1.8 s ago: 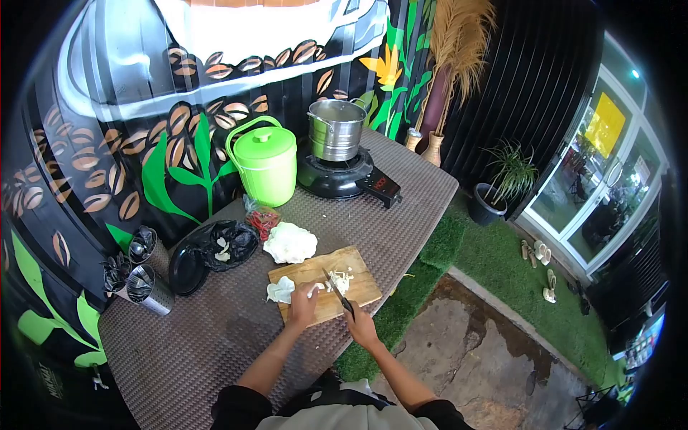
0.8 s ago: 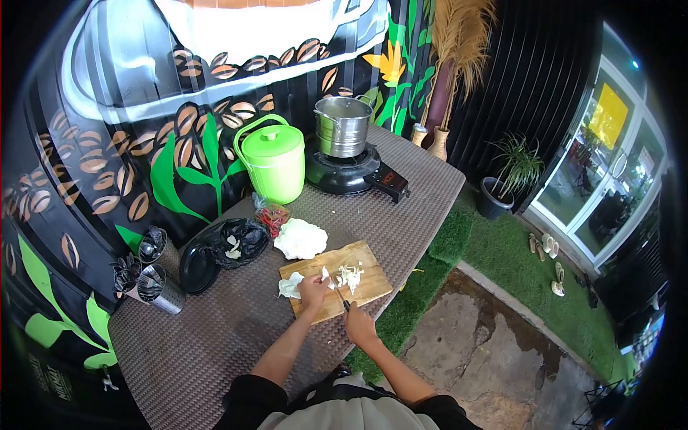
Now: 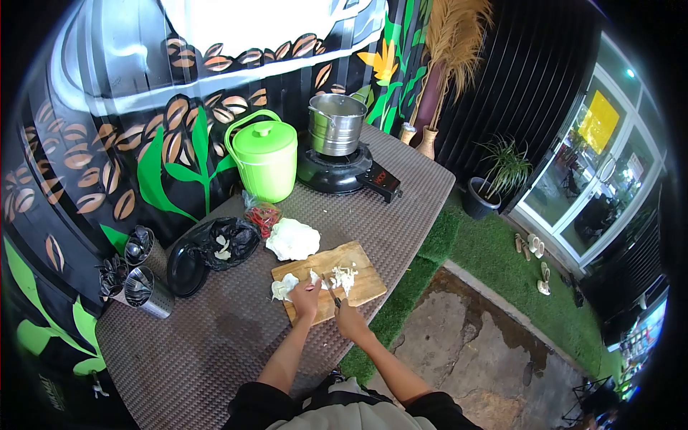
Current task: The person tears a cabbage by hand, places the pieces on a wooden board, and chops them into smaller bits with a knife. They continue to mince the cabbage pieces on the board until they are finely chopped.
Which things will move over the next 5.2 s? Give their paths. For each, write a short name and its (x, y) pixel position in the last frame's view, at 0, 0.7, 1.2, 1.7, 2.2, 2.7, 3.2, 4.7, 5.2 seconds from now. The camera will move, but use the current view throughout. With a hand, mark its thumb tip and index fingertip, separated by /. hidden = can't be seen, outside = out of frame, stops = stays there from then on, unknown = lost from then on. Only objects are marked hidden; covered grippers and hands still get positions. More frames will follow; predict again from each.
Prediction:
black-handled kitchen knife: (333, 296) (331, 294) (330, 290) (330, 283) stops
right hand: (336, 309)/(344, 308) (332, 310)/(338, 307) (333, 303)/(339, 299) (334, 296)/(339, 294) stops

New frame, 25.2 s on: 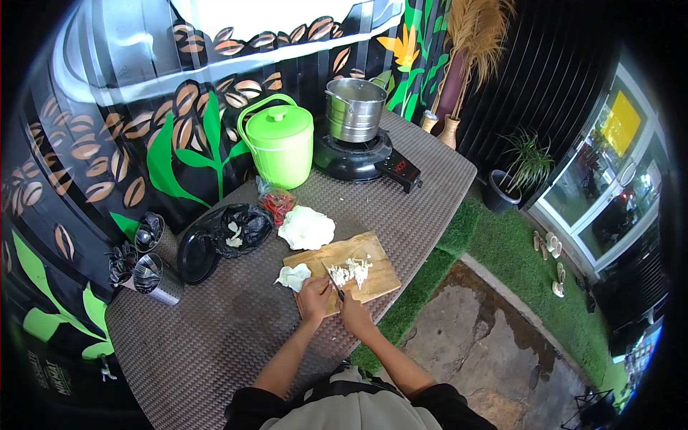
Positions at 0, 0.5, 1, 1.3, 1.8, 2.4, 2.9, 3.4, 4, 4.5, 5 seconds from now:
black-handled kitchen knife: (335, 287) (338, 286) (336, 282) (333, 281) (332, 282) (348, 282) (344, 276) (372, 277) (377, 286) (383, 289) (394, 287)
left hand: (330, 286)/(326, 279) (326, 285)/(327, 281) (326, 286)/(327, 282) (325, 285)/(324, 280) (324, 284)/(323, 278) (332, 278)/(329, 270) (332, 278)/(332, 276) (350, 258)/(350, 255) (370, 292)/(372, 275) (352, 271)/(354, 265) (357, 274)/(373, 265)
right hand: (338, 301)/(346, 299) (341, 298)/(348, 295) (340, 295)/(348, 293) (338, 296)/(347, 295) (337, 297)/(345, 296) (353, 295)/(360, 294) (350, 288)/(358, 286) (380, 295)/(387, 290) (385, 300)/(391, 293) (395, 305)/(402, 297) (402, 302)/(406, 299)

